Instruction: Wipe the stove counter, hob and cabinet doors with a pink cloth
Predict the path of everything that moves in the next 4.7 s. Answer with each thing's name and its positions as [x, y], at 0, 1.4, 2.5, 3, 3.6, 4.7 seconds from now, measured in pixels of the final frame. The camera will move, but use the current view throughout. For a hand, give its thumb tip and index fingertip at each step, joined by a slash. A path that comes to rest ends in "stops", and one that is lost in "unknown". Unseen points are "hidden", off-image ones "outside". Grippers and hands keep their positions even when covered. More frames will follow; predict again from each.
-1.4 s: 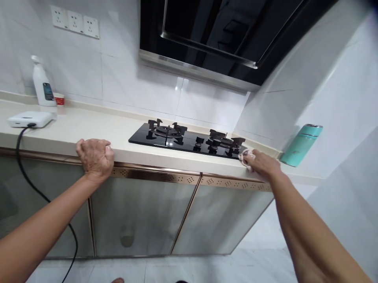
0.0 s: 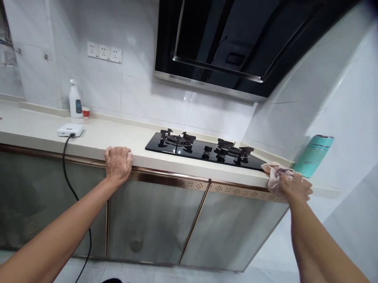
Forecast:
pink cloth: [278, 175] [165, 159] [107, 150] [129, 156] [164, 145] hidden
left hand: [131, 154]/[132, 152] [170, 163]/[167, 147] [109, 162]/[109, 144] [130, 161]/[127, 149] [173, 144]/[167, 142] unknown
right hand: [283, 173]/[289, 172] [210, 160]/[206, 159] [213, 167]/[209, 167] [212, 165]/[208, 166] [212, 163]/[208, 165] [213, 166]/[209, 165]

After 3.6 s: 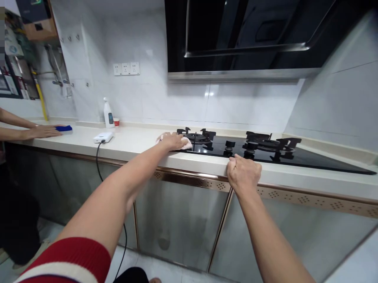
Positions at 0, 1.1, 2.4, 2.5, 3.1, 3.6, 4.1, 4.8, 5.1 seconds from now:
pink cloth: [179, 143] hidden [148, 157] [138, 156] [191, 160] [213, 165] [204, 161] [286, 159] [264, 160]
right hand: [233, 159]/[230, 161] [234, 162]/[231, 161] [234, 162]/[231, 161] [234, 161]/[231, 161] [234, 161]/[231, 162] [230, 152]/[228, 151] [187, 156]/[189, 151] [281, 144]/[287, 147] [250, 146]/[246, 148]

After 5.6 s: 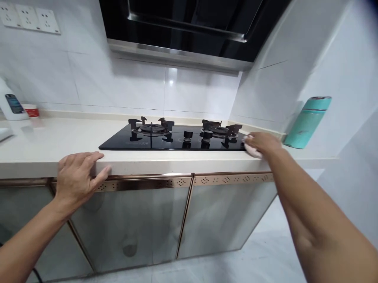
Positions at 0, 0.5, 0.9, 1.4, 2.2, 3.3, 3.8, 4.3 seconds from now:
pink cloth: [255, 147] [280, 151] [235, 154] [142, 153] [282, 155] [121, 156] [205, 161] [226, 168]
left hand: [108, 166]/[107, 156] [108, 165]/[103, 157] [111, 162]/[106, 158] [109, 164]/[105, 157] [106, 164]/[103, 157] [108, 165]/[108, 161] stops
right hand: [245, 138]/[247, 139] [280, 139]/[285, 143] [235, 145]/[233, 147] [121, 171]/[122, 154] [295, 151]/[291, 144] [102, 167]/[99, 148] [207, 178]/[207, 159] [215, 164]/[213, 153]

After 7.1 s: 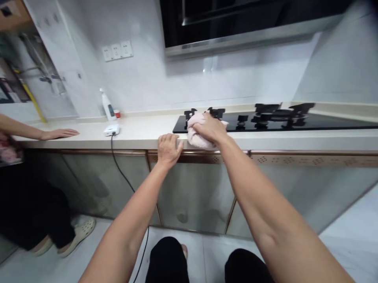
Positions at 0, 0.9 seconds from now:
right hand: [198, 127]/[207, 120] [195, 137]/[196, 120]

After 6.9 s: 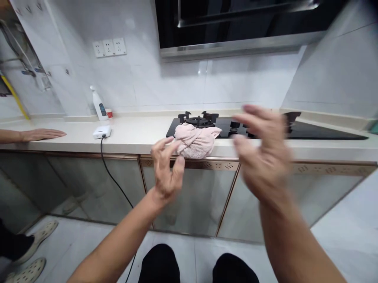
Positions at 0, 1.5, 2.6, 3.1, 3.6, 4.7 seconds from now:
pink cloth: [196, 141] [263, 138] [172, 134] [239, 148] hidden [180, 146]
left hand: [181, 160]/[180, 144] [164, 144]/[165, 146] [160, 146]/[158, 139] [151, 144]/[151, 143] [152, 143]/[152, 145] [184, 151]/[179, 138]

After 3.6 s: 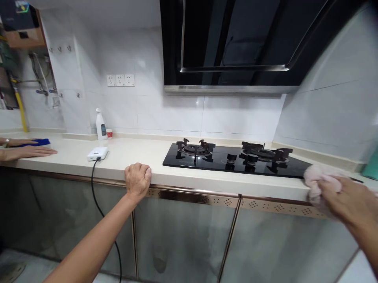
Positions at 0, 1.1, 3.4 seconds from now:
pink cloth: hidden [176, 177] [145, 163]
left hand: [149, 169]/[149, 170] [183, 181]/[178, 167] [158, 160]/[155, 156]

